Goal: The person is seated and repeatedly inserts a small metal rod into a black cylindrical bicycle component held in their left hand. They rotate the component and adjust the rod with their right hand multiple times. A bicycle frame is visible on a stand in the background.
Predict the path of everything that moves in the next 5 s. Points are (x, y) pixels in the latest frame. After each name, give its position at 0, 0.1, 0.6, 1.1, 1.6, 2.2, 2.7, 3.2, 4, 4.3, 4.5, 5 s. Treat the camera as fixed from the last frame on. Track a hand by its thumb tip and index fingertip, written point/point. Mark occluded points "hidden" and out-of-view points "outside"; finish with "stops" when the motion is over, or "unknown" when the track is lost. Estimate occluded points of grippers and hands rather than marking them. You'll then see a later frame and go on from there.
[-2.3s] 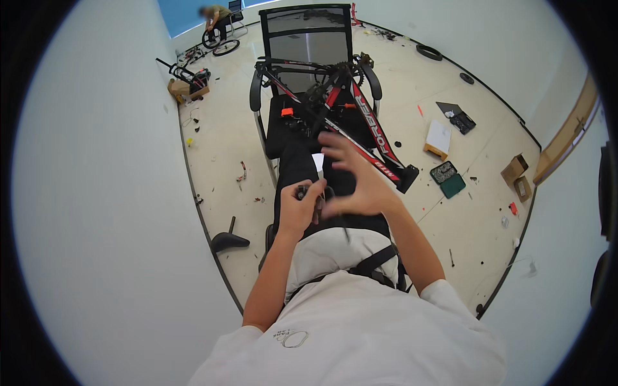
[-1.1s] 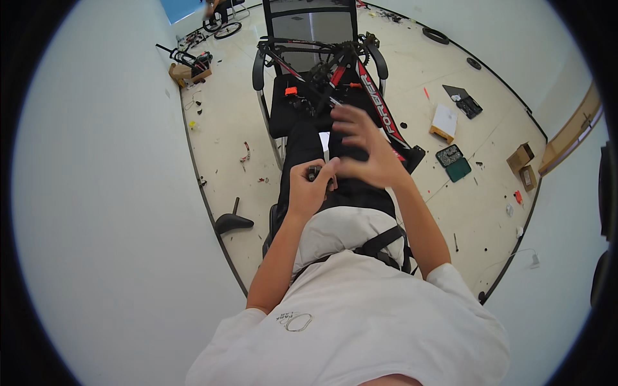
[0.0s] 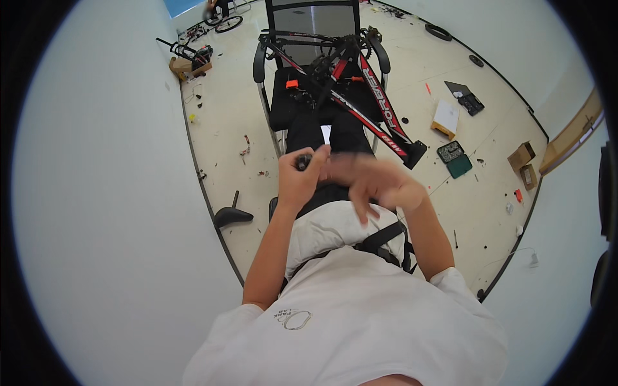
black bicycle brake caliper: (305, 162) (313, 166) (311, 170) (307, 168) (312, 172) (321, 166) (305, 157) (311, 160) (330, 164) (335, 168) (333, 173) (328, 187)
L-shaped metal hex key: (345, 148) (345, 147) (337, 156) (334, 181) (331, 148) (347, 139) (335, 153) (346, 142) (362, 131) (358, 130) (350, 148) (354, 146)
left hand: (325, 146)/(322, 170) (337, 154)/(327, 176) (297, 138)/(316, 163) (286, 137)/(312, 163) (291, 136)/(321, 172) (341, 156)/(332, 176) (324, 144)/(323, 168) (329, 149)/(329, 167) (343, 163)/(342, 162) (335, 152)/(343, 160) (332, 150)/(339, 162) (330, 153)/(337, 164)
right hand: (378, 197)/(332, 170) (368, 139)/(339, 126) (353, 150)/(337, 160) (349, 197)/(329, 208) (354, 181)/(326, 166) (368, 126)/(346, 106) (368, 175)/(331, 168) (342, 141)/(340, 145) (367, 101)/(358, 114) (355, 92)/(359, 117) (359, 85)/(363, 122) (323, 167)/(325, 165)

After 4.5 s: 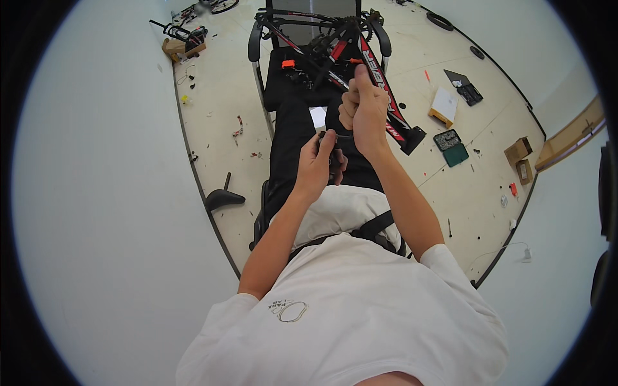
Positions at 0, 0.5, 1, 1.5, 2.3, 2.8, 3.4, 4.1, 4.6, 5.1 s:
black bicycle brake caliper: (331, 155) (325, 171) (329, 154) (302, 156) (310, 158) (304, 157) (303, 153) (303, 149) (309, 149) (309, 148)
L-shaped metal hex key: (351, 130) (355, 128) (357, 127) (327, 153) (322, 167) (320, 174) (323, 166) (326, 155) (341, 134) (342, 132)
left hand: (331, 132)/(338, 145) (329, 135)/(335, 147) (337, 139)/(336, 152) (314, 139)/(314, 157) (324, 147)/(325, 161) (302, 127)/(301, 151) (313, 134)/(319, 148) (312, 129)/(315, 144) (323, 132)/(322, 151) (324, 130)/(320, 148)
right hand: (364, 65)/(366, 103) (322, 149)/(324, 147) (367, 86)/(353, 110) (330, 99)/(326, 130) (315, 142)/(327, 164) (315, 209)/(326, 205) (323, 188)/(305, 163) (332, 191)/(328, 176) (348, 147)/(335, 136) (341, 177)/(335, 152)

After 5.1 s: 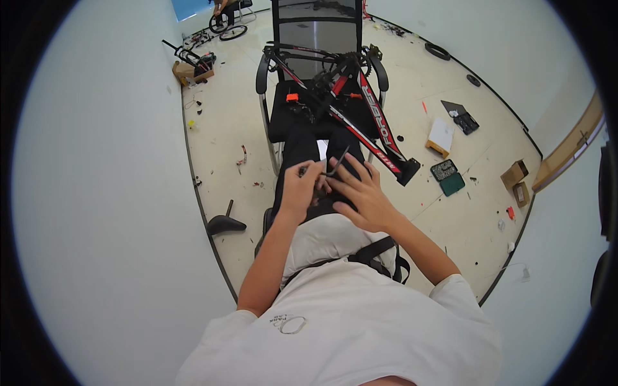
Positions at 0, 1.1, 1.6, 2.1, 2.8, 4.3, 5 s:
black bicycle brake caliper: (308, 179) (309, 178) (307, 177) (302, 173) (315, 174) (324, 176) (276, 200)
L-shaped metal hex key: (339, 164) (328, 177) (330, 174) (321, 197) (341, 170) (376, 151) (331, 186)
left hand: (322, 163)/(319, 179) (320, 161)/(321, 180) (319, 159)/(321, 179) (315, 151)/(313, 174) (334, 177)/(324, 180) (341, 187)/(327, 143) (295, 190)/(296, 185)
right hand: (338, 206)/(333, 182) (347, 187)/(316, 150) (344, 168)/(331, 170) (328, 222)/(312, 216) (340, 166)/(344, 170) (393, 108)/(402, 132) (348, 136)/(359, 162)

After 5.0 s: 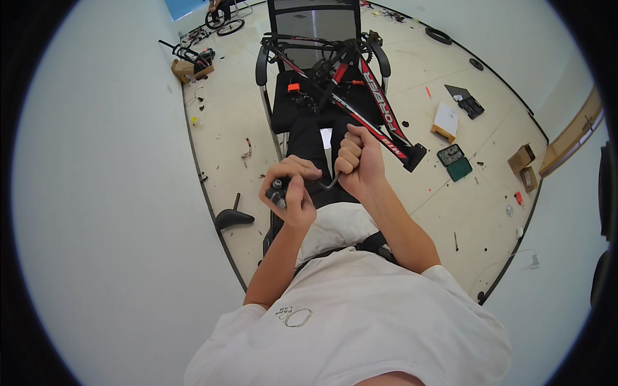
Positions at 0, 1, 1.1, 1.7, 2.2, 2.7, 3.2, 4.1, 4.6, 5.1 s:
black bicycle brake caliper: (281, 191) (281, 166) (282, 166) (264, 167) (305, 165) (297, 167) (315, 178) (300, 164) (329, 176) (338, 180)
L-shaped metal hex key: (337, 175) (328, 173) (328, 173) (297, 200) (347, 153) (333, 170) (338, 181) (338, 176) (363, 150) (352, 135)
left hand: (300, 179)/(301, 174) (282, 152)/(283, 153) (281, 149)/(283, 153) (260, 145)/(265, 148) (299, 137)/(303, 148) (277, 131)/(290, 146) (314, 148)/(310, 160) (298, 143)/(299, 146) (331, 166)/(329, 165) (345, 173)/(349, 162)
right hand: (352, 124)/(364, 149) (343, 147)/(340, 163) (339, 150)/(344, 147) (300, 205)/(314, 209) (346, 161)/(358, 172) (334, 175)/(353, 185) (344, 188)/(367, 176) (333, 185)/(355, 181) (367, 161)/(368, 141) (351, 136)/(342, 127)

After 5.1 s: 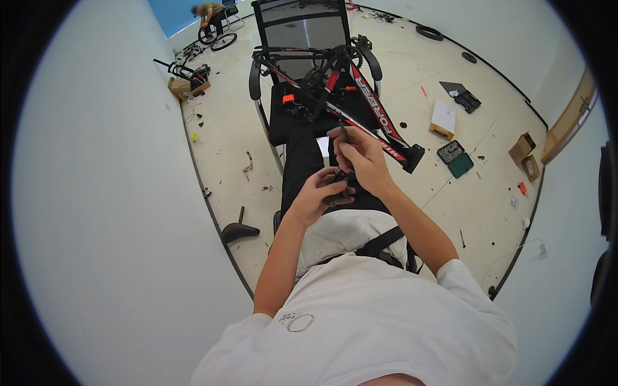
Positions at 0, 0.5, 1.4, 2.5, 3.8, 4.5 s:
black bicycle brake caliper: (335, 188) (338, 197) (295, 184) (305, 187) (305, 175) (305, 177)
L-shaped metal hex key: (344, 143) (342, 147) (318, 167) (329, 177) (324, 162) (327, 171)
left hand: (341, 181)/(345, 169) (336, 167)/(347, 174) (289, 152)/(297, 169) (311, 161)/(311, 181) (312, 157)/(316, 171) (312, 160)/(312, 174)
right hand: (343, 144)/(334, 136) (329, 150)/(339, 159) (336, 182)/(331, 174) (341, 174)/(339, 189) (340, 168)/(331, 168) (330, 176)/(329, 196)

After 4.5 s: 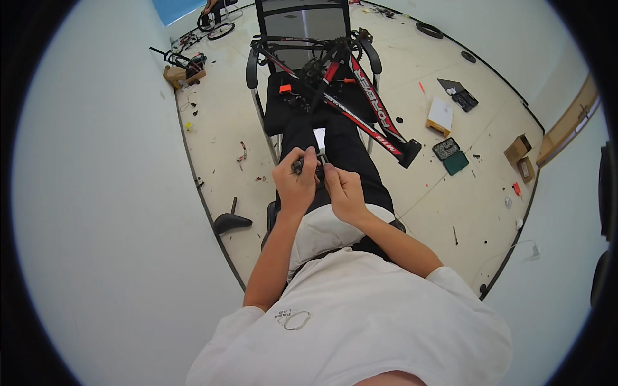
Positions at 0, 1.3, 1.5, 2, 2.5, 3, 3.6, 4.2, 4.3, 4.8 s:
black bicycle brake caliper: (302, 169) (298, 171) (318, 179) (319, 179) (323, 180) (308, 176) (319, 179) (326, 180) (319, 175) (305, 172)
L-shaped metal hex key: (324, 163) (318, 171) (339, 141) (339, 139) (343, 147) (331, 160) (342, 146) (356, 159) (343, 180) (327, 170)
left hand: (310, 152)/(309, 165) (304, 146)/(306, 164) (327, 157)/(325, 175) (328, 158)/(326, 177) (331, 159)/(329, 177) (316, 152)/(317, 169) (328, 158)/(326, 175) (337, 163)/(335, 178) (327, 158)/(326, 173) (301, 144)/(307, 162)
right hand: (328, 169)/(326, 189) (335, 195)/(323, 190) (352, 139)/(327, 134) (360, 133)/(331, 136) (361, 128)/(332, 141) (342, 172)/(327, 169) (361, 138)/(332, 133) (396, 165)/(335, 152) (375, 194)/(330, 202) (339, 196)/(328, 194)

